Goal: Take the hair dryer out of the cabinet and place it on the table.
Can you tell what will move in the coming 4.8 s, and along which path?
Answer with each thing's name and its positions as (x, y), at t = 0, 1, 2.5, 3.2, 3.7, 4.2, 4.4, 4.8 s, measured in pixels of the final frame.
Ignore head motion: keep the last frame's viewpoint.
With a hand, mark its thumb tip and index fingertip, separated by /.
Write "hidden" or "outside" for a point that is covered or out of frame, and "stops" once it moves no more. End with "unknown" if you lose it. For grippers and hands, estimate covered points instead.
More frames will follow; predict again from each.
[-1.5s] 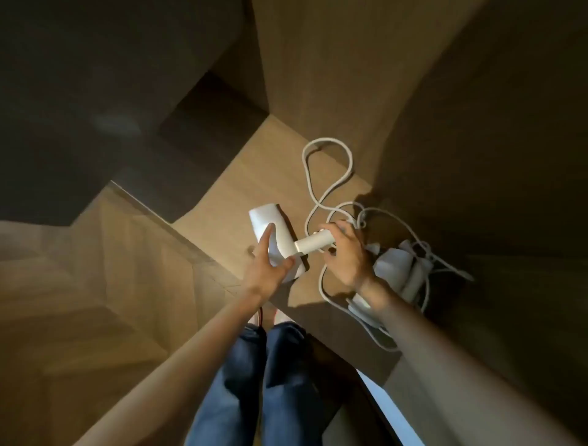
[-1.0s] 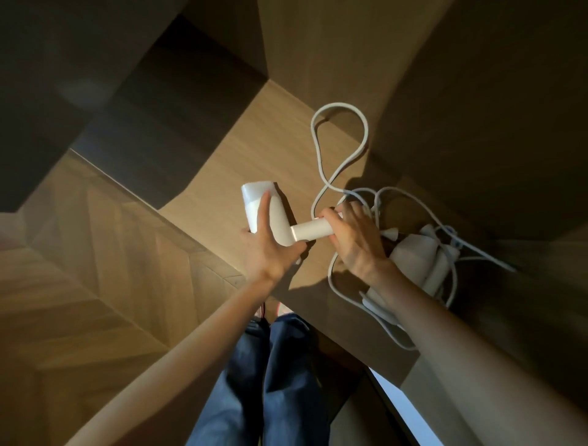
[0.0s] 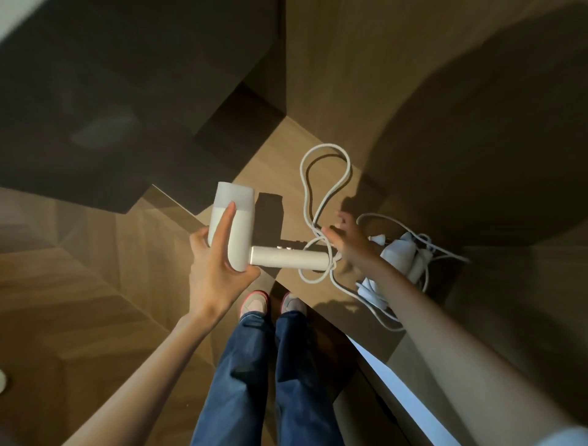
white hair dryer with extended handle: (243, 239) (254, 235) (199, 263) (76, 346) outside hidden outside outside
left hand: (259, 265)/(230, 203) (270, 258)/(247, 199) (222, 308)/(171, 220) outside unknown
right hand: (324, 228)/(333, 214) (318, 219)/(321, 224) (316, 255)/(305, 254) unknown

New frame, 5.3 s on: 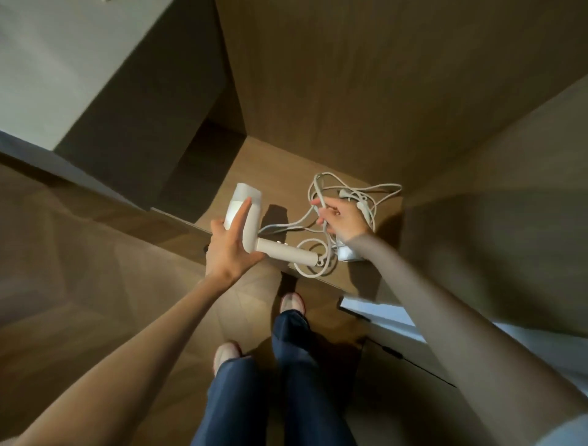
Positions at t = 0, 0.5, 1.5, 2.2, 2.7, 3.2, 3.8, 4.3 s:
white hair dryer with extended handle: (251, 231) (252, 221) (250, 212) (244, 212) (240, 211) stops
white hair dryer with folded handle: (354, 230) (354, 230) (351, 226) (358, 222) (369, 211) (375, 202) (380, 205) (378, 213)
left hand: (269, 252)/(248, 198) (268, 233)/(249, 196) (320, 232)/(326, 221) (313, 230)/(319, 230) (308, 251)/(308, 249) (326, 249)/(323, 242) (350, 246)/(350, 249) (307, 214)/(314, 217)
right hand: (322, 209)/(312, 205) (303, 209)/(295, 202) (326, 242)/(349, 215) (349, 238)/(368, 207) (361, 211)/(374, 191) (368, 207)/(379, 183) (371, 216)/(386, 185) (367, 224)/(387, 196)

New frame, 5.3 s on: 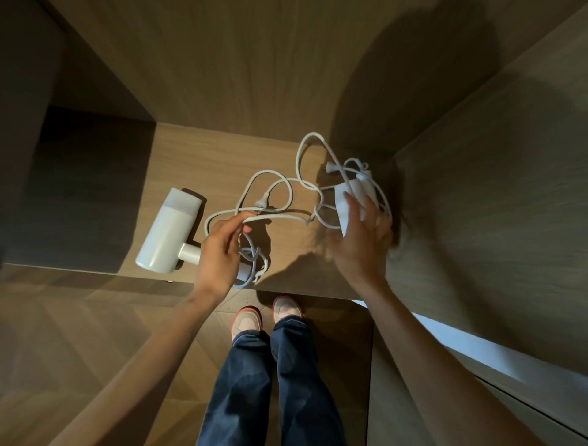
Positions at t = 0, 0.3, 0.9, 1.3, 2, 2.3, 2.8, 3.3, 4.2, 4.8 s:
white hair dryer with extended handle: (173, 238) (173, 238) (173, 238) (173, 238) (173, 238) (173, 238) (173, 238) (173, 238) (173, 238) (184, 232)
left hand: (233, 233)/(251, 211) (236, 233)/(252, 224) (302, 244)/(287, 277) (306, 272)/(296, 282) (268, 272)/(275, 267) (264, 263)/(280, 250) (259, 280)/(259, 274) (233, 296)/(278, 275) (200, 293)/(221, 272) (176, 265)/(184, 233)
right hand: (328, 227)/(346, 192) (306, 232)/(302, 227) (307, 259)/(298, 251) (307, 251)/(298, 250) (325, 202)/(326, 203) (337, 225)/(331, 226) (324, 242)/(326, 244) (313, 229)/(308, 228) (309, 259)/(315, 224) (227, 250)/(244, 247)

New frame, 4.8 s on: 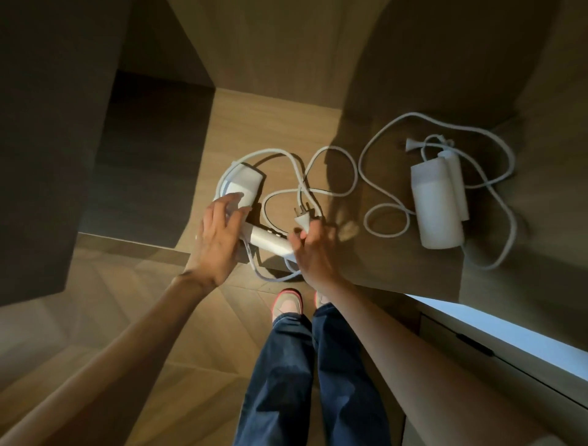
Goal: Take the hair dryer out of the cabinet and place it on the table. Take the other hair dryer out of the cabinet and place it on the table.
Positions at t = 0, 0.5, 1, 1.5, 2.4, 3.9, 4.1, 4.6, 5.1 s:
white hair dryer with extended handle: (243, 210) (244, 207) (243, 220) outside hidden hidden hidden hidden hidden
left hand: (236, 245)/(246, 211) (248, 212)/(228, 168) (253, 228)/(211, 168) outside unknown
right hand: (290, 233)/(305, 230) (286, 259)/(298, 219) (313, 286)/(320, 244) outside unknown

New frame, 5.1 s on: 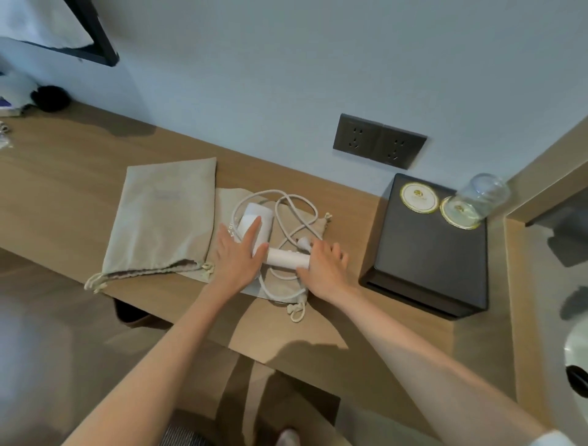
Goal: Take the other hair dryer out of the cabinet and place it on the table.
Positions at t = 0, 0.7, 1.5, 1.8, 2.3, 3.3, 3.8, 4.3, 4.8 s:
left hand: (266, 242)/(256, 216) (539, 320)/(549, 281) unknown
right hand: (301, 265)/(309, 239) outside/(579, 319) unknown

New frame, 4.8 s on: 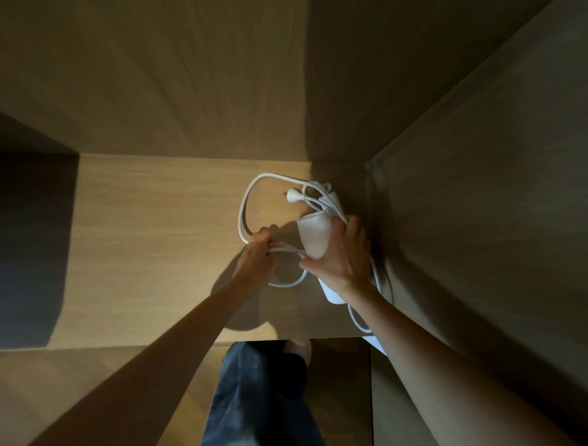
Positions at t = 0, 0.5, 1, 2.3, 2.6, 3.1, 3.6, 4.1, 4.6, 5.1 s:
left hand: (271, 256)/(278, 255) (229, 255)/(225, 270) unknown
right hand: (300, 260)/(332, 224) (278, 307)/(341, 220) unknown

